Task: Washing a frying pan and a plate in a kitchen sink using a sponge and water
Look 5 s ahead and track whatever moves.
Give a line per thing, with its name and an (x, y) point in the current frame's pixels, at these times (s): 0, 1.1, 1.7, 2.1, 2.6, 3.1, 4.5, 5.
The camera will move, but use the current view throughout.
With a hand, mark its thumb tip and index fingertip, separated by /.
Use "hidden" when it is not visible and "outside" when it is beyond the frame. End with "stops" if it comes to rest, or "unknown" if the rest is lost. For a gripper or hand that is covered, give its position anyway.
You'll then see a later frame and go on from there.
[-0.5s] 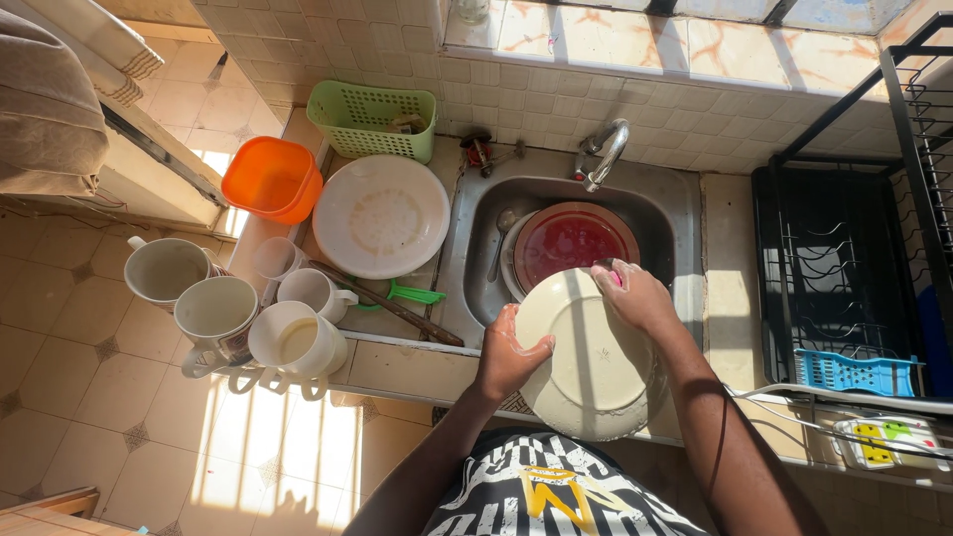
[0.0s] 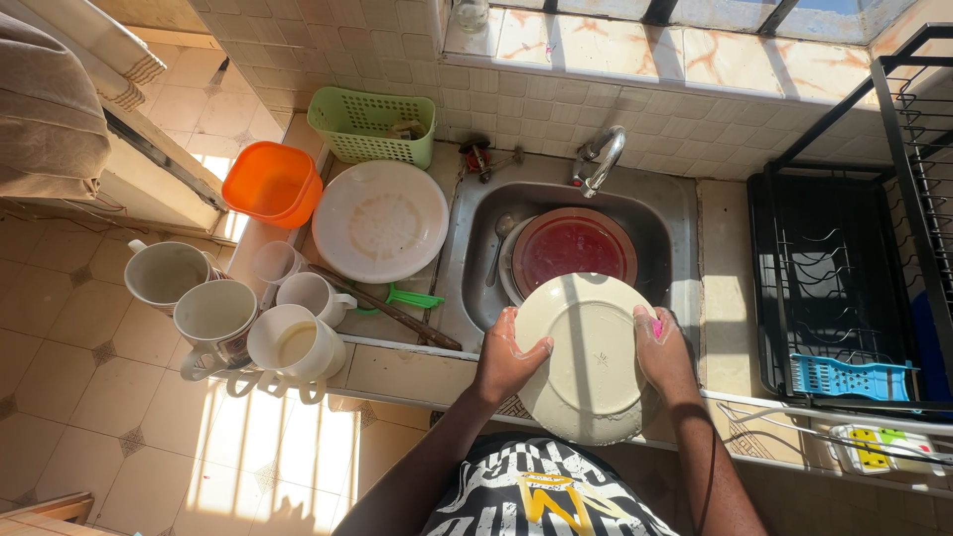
pink sponge: (657, 328) (626, 291) (596, 279) (598, 279) (589, 279) hidden hidden (589, 277)
right hand: (637, 309)/(640, 320) (599, 299)/(616, 275) (575, 298)/(578, 266) (571, 299)/(578, 269) (570, 275)/(574, 267) (516, 306)/(518, 290) (515, 304)/(519, 292) (576, 272)/(590, 273)

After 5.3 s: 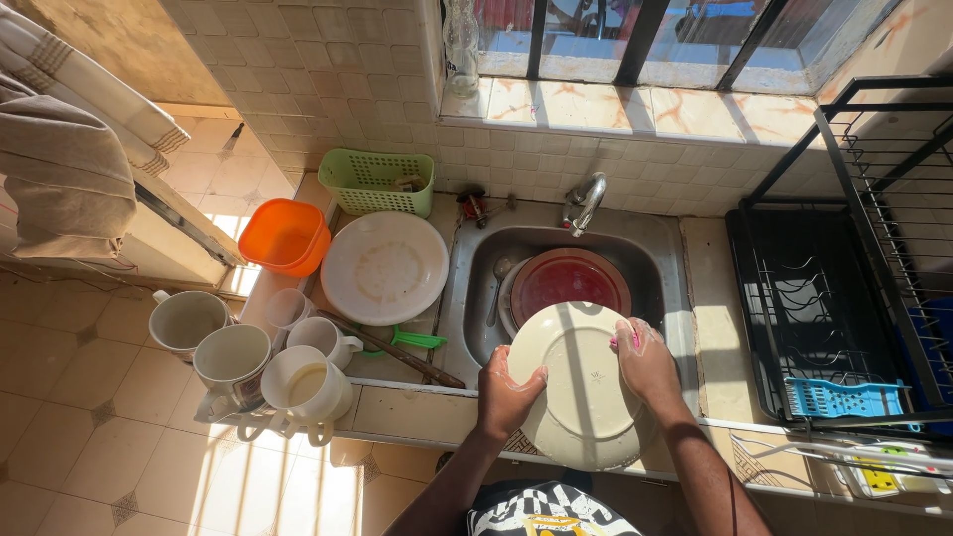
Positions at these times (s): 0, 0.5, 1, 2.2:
pink sponge: (633, 341) (630, 343) (601, 328) (584, 300)
right hand: (615, 324)/(621, 326) (601, 336)/(632, 320) (575, 343)/(594, 306) (579, 319)/(578, 313)

